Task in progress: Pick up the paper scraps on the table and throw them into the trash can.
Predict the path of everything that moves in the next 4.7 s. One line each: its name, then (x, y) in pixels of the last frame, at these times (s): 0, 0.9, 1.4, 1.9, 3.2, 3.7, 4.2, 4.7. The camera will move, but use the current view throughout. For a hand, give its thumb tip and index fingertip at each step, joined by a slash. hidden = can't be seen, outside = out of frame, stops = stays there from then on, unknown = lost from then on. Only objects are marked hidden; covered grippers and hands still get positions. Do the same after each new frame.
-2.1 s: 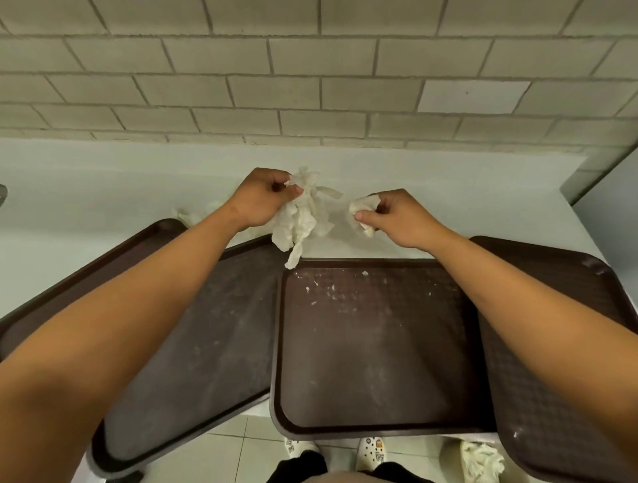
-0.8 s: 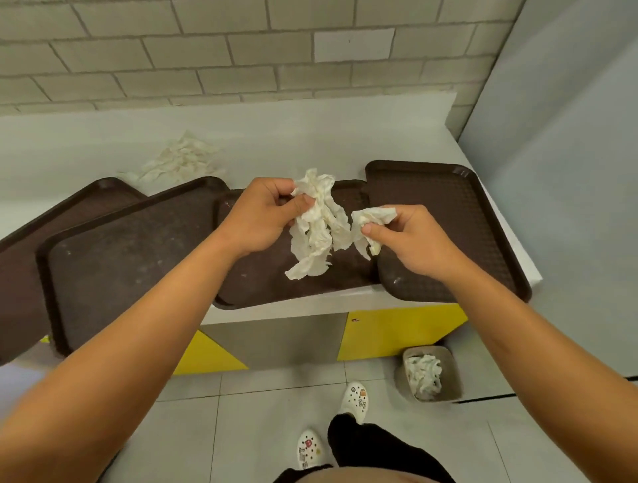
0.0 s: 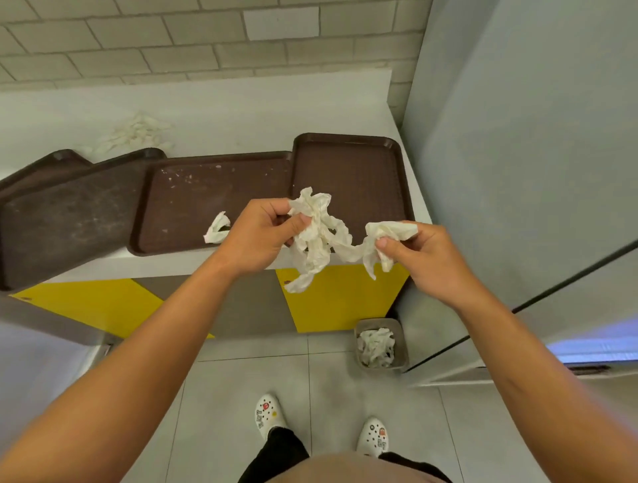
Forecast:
large crumpled white paper wad: (316, 236) (379, 314) (372, 329) (374, 336) hidden hidden hidden hidden
small crumpled white paper wad: (384, 240) (416, 311) (398, 328) (387, 330) hidden hidden hidden hidden
bent white paper scrap: (217, 230) (217, 230) (217, 230) (217, 230) (217, 230) (217, 230) (225, 228) (164, 187)
left hand: (305, 218)/(314, 221) (367, 306)/(373, 307) (363, 323)/(367, 325) (367, 331)/(370, 334) (347, 314)/(348, 304) (251, 253)/(254, 241) (217, 235)/(227, 223) (153, 188)/(160, 187)
right hand: (379, 241)/(372, 231) (412, 311)/(408, 305) (394, 330)/(395, 334) (387, 333)/(392, 333) (378, 321)/(374, 307) (301, 253)/(296, 235) (216, 209)/(214, 199) (190, 167)/(187, 159)

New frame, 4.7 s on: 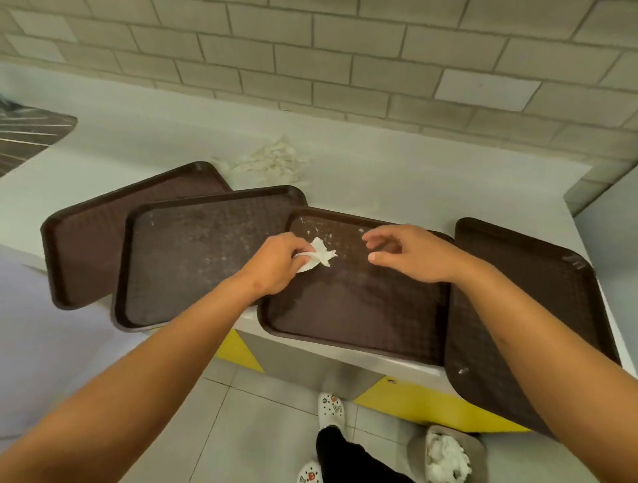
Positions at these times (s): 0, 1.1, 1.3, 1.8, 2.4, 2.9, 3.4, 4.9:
bent white paper scrap: (317, 256) (304, 181) (308, 171) (324, 141) (375, 169) (481, 269) (571, 417) (472, 464)
long thin white paper strip: hidden (347, 211) (347, 205) (361, 153) (437, 194) (534, 307) (626, 454) (491, 481)
left hand: (307, 256)/(313, 255) (297, 184)/(297, 180) (303, 170)/(301, 167) (317, 144)/(312, 139) (368, 178)/(371, 173) (476, 278)/(484, 275) (568, 426)/(582, 431) (472, 474)/(468, 460)
right hand: (369, 256)/(361, 239) (354, 205)/(353, 207) (359, 197)/(357, 200) (381, 151)/(379, 154) (460, 205)/(456, 207) (566, 319)/(557, 319) outside outside/(497, 478)

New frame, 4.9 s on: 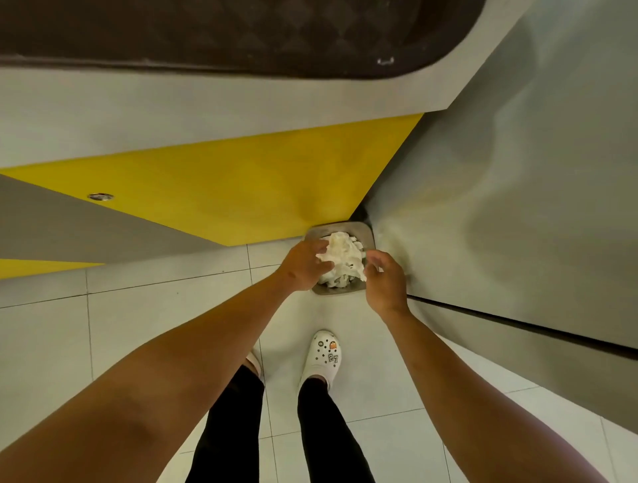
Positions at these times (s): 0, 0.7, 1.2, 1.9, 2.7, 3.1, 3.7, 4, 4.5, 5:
left hand: (331, 266)/(330, 253) (262, 309)/(261, 286) outside unknown
right hand: (371, 266)/(365, 256) (345, 315)/(341, 296) outside unknown

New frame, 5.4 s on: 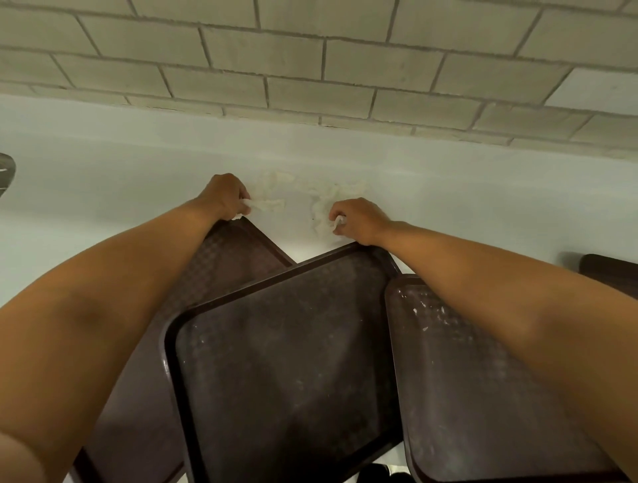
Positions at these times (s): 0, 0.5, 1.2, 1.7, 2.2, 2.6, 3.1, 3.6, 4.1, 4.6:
elongated bunch of white paper scraps: (262, 203) (272, 199) (339, 177) (484, 249) (576, 348) outside outside outside outside outside
ragged crumpled white paper scrap: (327, 215) (366, 203) (450, 190) (547, 292) (633, 394) outside outside outside outside outside
left hand: (246, 214)/(246, 209) (250, 193)/(260, 190) (328, 179)/(330, 165) (462, 265)/(465, 249) (555, 370)/(547, 342) outside/(614, 475) outside outside outside outside
right hand: (335, 230)/(333, 221) (372, 201)/(368, 195) (450, 182)/(444, 172) (548, 264)/(542, 255) outside/(624, 351) outside outside outside outside outside

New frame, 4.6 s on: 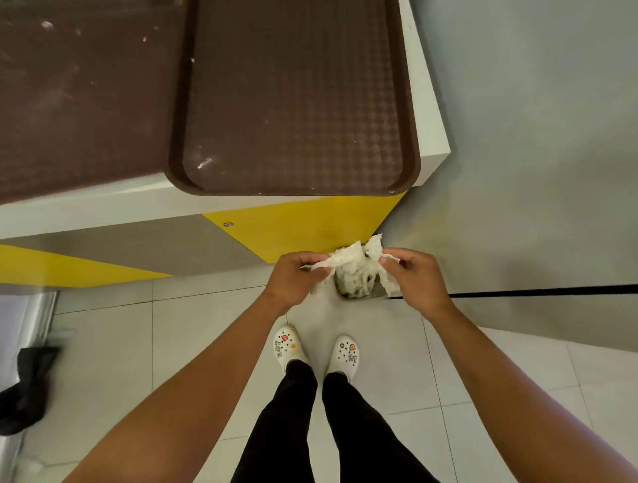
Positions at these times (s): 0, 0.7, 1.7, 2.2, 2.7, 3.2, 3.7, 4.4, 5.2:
elongated bunch of white paper scraps: (341, 259) (344, 266) (359, 268) hidden hidden hidden hidden hidden hidden
ragged crumpled white paper scrap: (383, 265) (371, 267) (369, 268) hidden hidden hidden hidden hidden hidden
left hand: (328, 271)/(330, 260) (328, 278)/(329, 272) (346, 271)/(345, 265) (307, 290)/(308, 285) (157, 301)/(159, 287) outside outside outside outside
right hand: (383, 260)/(380, 251) (369, 261)/(368, 259) (383, 270)/(380, 265) (355, 287)/(350, 282) (254, 295)/(250, 261) (30, 133)/(26, 98) outside outside outside

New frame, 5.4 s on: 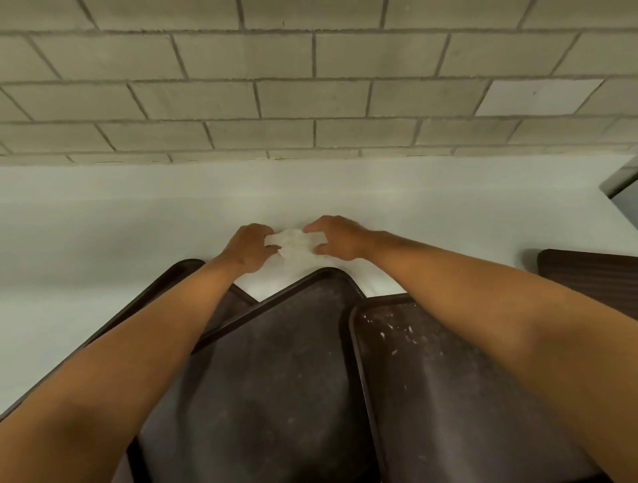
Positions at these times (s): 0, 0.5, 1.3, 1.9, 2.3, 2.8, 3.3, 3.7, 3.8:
flat white paper scrap: (286, 241) (289, 240) (305, 230) (334, 237) (429, 324) (596, 426) outside outside outside
twisted white paper scrap with a hole: (315, 238) (329, 217) (346, 228) (405, 271) (493, 352) outside outside outside outside
left hand: (279, 245)/(272, 245) (267, 236)/(267, 228) (295, 237)/(289, 234) (332, 252)/(323, 243) (444, 358)/(437, 357) outside outside outside outside
right hand: (316, 251)/(307, 231) (354, 222)/(356, 227) (371, 247)/(371, 249) (421, 275)/(418, 276) (528, 377)/(523, 373) outside outside outside outside

